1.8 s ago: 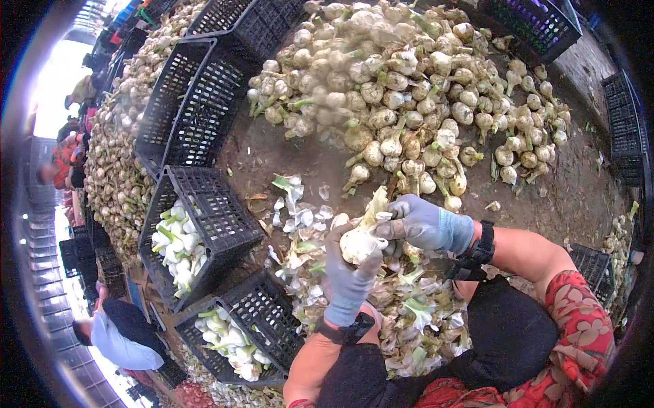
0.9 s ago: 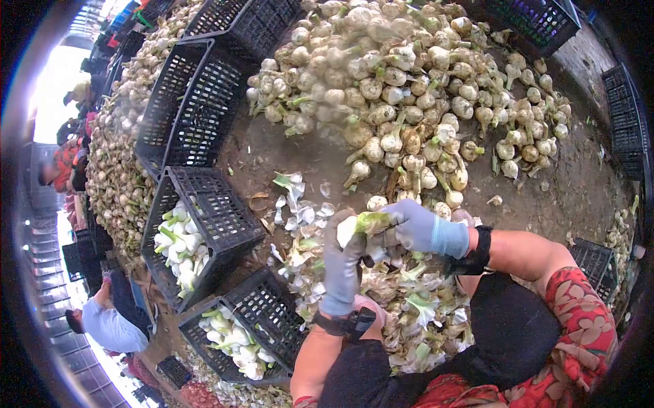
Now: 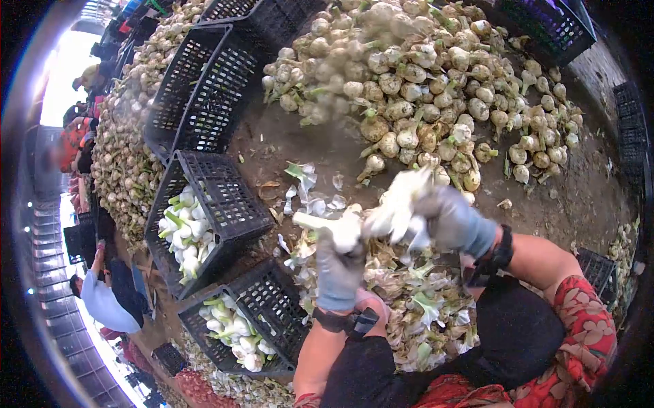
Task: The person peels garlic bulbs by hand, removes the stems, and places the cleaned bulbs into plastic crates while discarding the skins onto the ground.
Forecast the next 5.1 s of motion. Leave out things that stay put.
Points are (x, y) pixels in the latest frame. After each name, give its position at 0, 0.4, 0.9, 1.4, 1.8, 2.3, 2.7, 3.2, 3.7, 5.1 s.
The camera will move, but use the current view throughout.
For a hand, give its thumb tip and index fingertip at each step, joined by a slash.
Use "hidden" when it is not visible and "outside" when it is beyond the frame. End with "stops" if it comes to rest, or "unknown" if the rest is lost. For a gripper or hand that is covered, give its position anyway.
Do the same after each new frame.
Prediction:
garlic bulb with green stem: (342, 231) (330, 242) (363, 242) (356, 243) (363, 243) (367, 244) (337, 247) hidden hidden hidden
garlic bulb with short stem: hidden hidden hidden (423, 238) (423, 238) (423, 238) (423, 238) (432, 232) (387, 218) (369, 230)
left hand: (324, 235)/(343, 219) (311, 241)/(326, 221) (377, 244)/(348, 215) (346, 242)/(354, 218) (381, 245)/(348, 213) (380, 244)/(347, 212) (320, 232)/(341, 225) (204, 329)/(199, 334) (408, 241)/(372, 205) (345, 228)/(364, 214)
right hand: (418, 202)/(405, 199) (420, 273)/(414, 257) (378, 218)/(380, 211) (398, 184)/(394, 185) (377, 244)/(374, 219) (381, 231)/(370, 211) (400, 292)/(389, 289) (437, 260)/(426, 256) (396, 227)/(395, 202) (389, 240)/(382, 237)

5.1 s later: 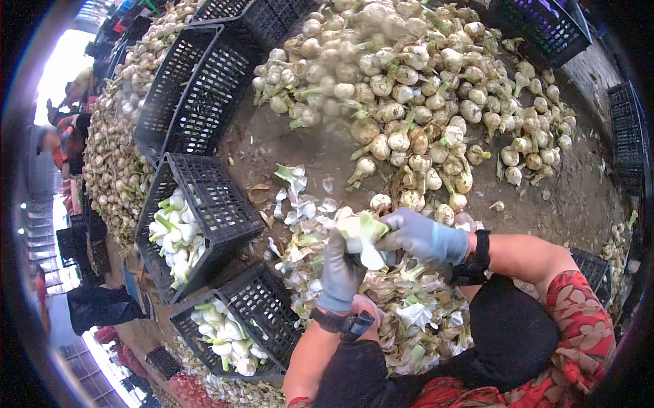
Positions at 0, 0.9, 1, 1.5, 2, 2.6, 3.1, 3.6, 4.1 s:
garlic bulb with short stem: (360, 235) (364, 249) (371, 247) (378, 200) (372, 217) (367, 226) (375, 226) (352, 229) (347, 247)
left hand: (335, 232)/(355, 218) (350, 234)/(370, 232) (350, 228)/(366, 228) (372, 243)/(371, 239) (361, 228)/(362, 216) (368, 233)/(364, 224) (379, 250)/(369, 219) (335, 228)/(351, 218) (324, 234)/(345, 227)
right hand: (381, 245)/(373, 242) (388, 257)/(354, 210) (379, 270)/(352, 216) (391, 196)/(369, 171) (381, 243)/(354, 208) (377, 250)/(347, 229) (360, 214)/(356, 210) (361, 251)/(370, 231) (385, 204)/(390, 195)

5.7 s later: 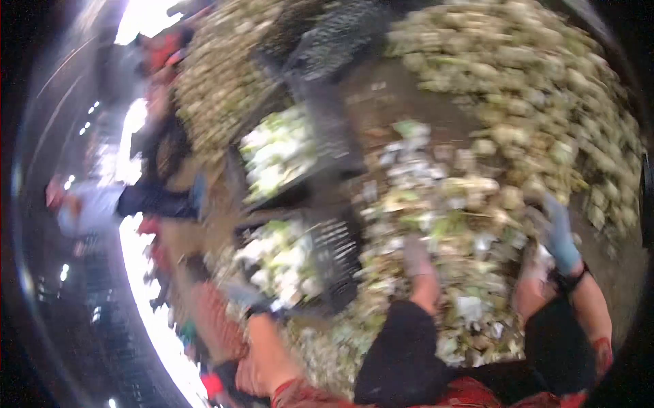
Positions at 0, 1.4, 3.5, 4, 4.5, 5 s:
large garlic bulb with green stem: hidden hidden (445, 202) (460, 200) (466, 209) (479, 198)
left hand: (243, 272)/(232, 272) (476, 198)/(476, 191) (431, 195)/(456, 191) (451, 207)/(458, 188) (457, 209)/(467, 193) (473, 212)/(474, 180)
right hand: (530, 210)/(527, 196) (538, 164)/(537, 144) (538, 173)/(532, 163) (481, 218)/(481, 186) (494, 208)/(486, 205) (501, 198)/(499, 192)

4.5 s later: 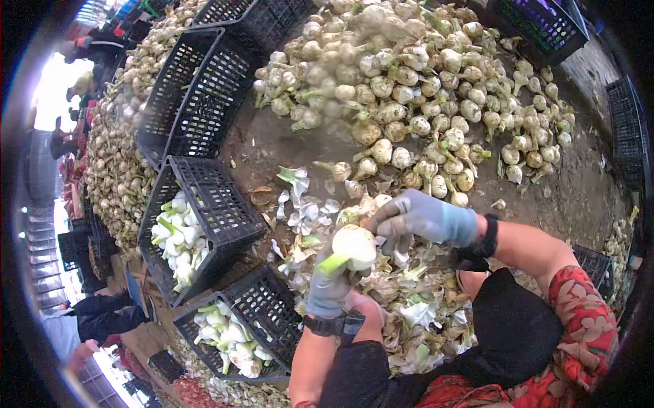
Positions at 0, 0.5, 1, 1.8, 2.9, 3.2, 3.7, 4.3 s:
large garlic bulb with green stem: (354, 247) (363, 230) (323, 247) (320, 256) (233, 293) hidden hidden hidden
small garlic bulb with thin stem: (413, 201) (413, 201) (413, 201) (413, 201) (413, 201) (412, 199) (373, 226) (372, 233)
left hand: (341, 252)/(353, 228) (358, 250)/(355, 213) (305, 236)/(322, 229) (299, 245)/(320, 234) (217, 297)/(217, 284) (199, 353)/(186, 356) (399, 243)/(364, 208) (383, 243)/(354, 221)
right hand: (379, 236)/(372, 233) (387, 220)/(384, 215) (431, 179)/(421, 182) (397, 243)/(401, 230) (429, 237)/(420, 229) (408, 213)/(406, 206) (380, 217)/(376, 218) (392, 226)/(375, 220)

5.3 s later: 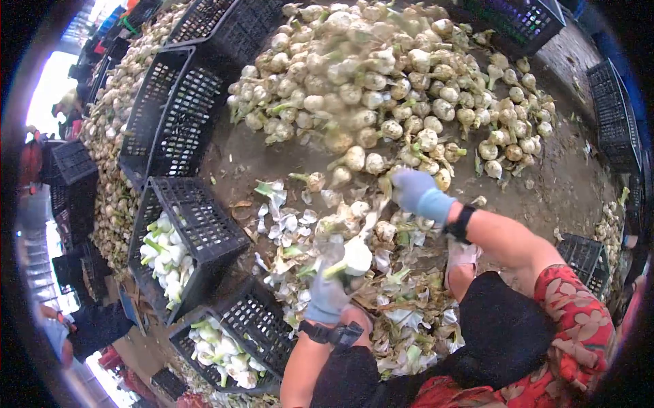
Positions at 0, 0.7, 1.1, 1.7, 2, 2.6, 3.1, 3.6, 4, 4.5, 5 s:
small garlic bulb with thin stem: (356, 257) (328, 245) (332, 243) (341, 249) (334, 248) (334, 248) (331, 263) hidden hidden hidden hidden
garlic bulb with green stem: hidden hidden hidden hidden hidden hidden hidden hidden (375, 229) (372, 264) (360, 261)
left hand: (334, 248)/(358, 249) (320, 249)/(323, 223) (320, 244)/(325, 227) (324, 247)/(333, 233) (318, 250)/(327, 234) (318, 250)/(323, 233) (317, 254)/(321, 239) (202, 354)/(183, 350) (340, 230)/(339, 211) (367, 268)/(365, 238) (373, 263)/(357, 244)
right hand: (393, 199)/(393, 194) (352, 246)/(348, 237) (356, 246)/(358, 224) (360, 221)/(360, 209) (343, 259)/(348, 235) (348, 246)/(351, 238) (349, 253)/(345, 234) (388, 247)/(379, 237) (383, 242)/(373, 218) (385, 274)/(375, 252) (379, 257)/(358, 243)

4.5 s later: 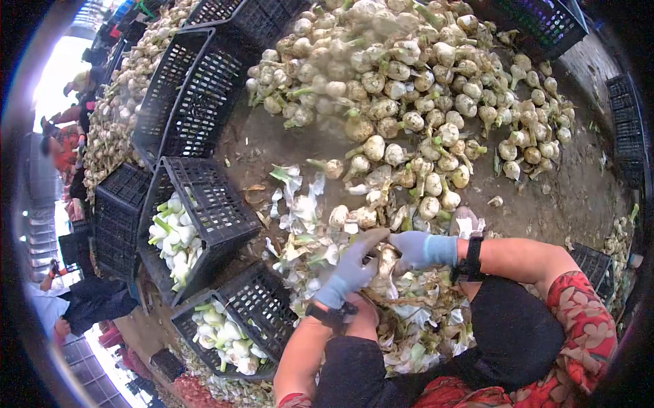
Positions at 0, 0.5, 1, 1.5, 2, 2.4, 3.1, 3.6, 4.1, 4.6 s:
garlic bulb with green stem: (385, 257) (374, 253) (367, 238) (373, 238) (367, 241) (369, 249) (356, 234) (356, 236) (360, 248) (368, 255)
left hand: (380, 260)/(381, 230) (387, 256)/(372, 235) (389, 252)/(359, 228) (385, 254)/(365, 226) (369, 256)/(358, 227) (350, 239)/(364, 221) (328, 220)/(367, 214) (352, 240)/(358, 217) (370, 258)/(363, 231) (379, 267)/(363, 235)
right hand: (398, 267)/(389, 245) (394, 250)/(373, 234) (369, 235)/(368, 228) (388, 230)/(381, 229) (380, 225)/(378, 233) (383, 236)/(369, 227) (374, 232)/(366, 230) (378, 239)/(377, 241) (400, 221)/(397, 203) (381, 244)/(375, 239)

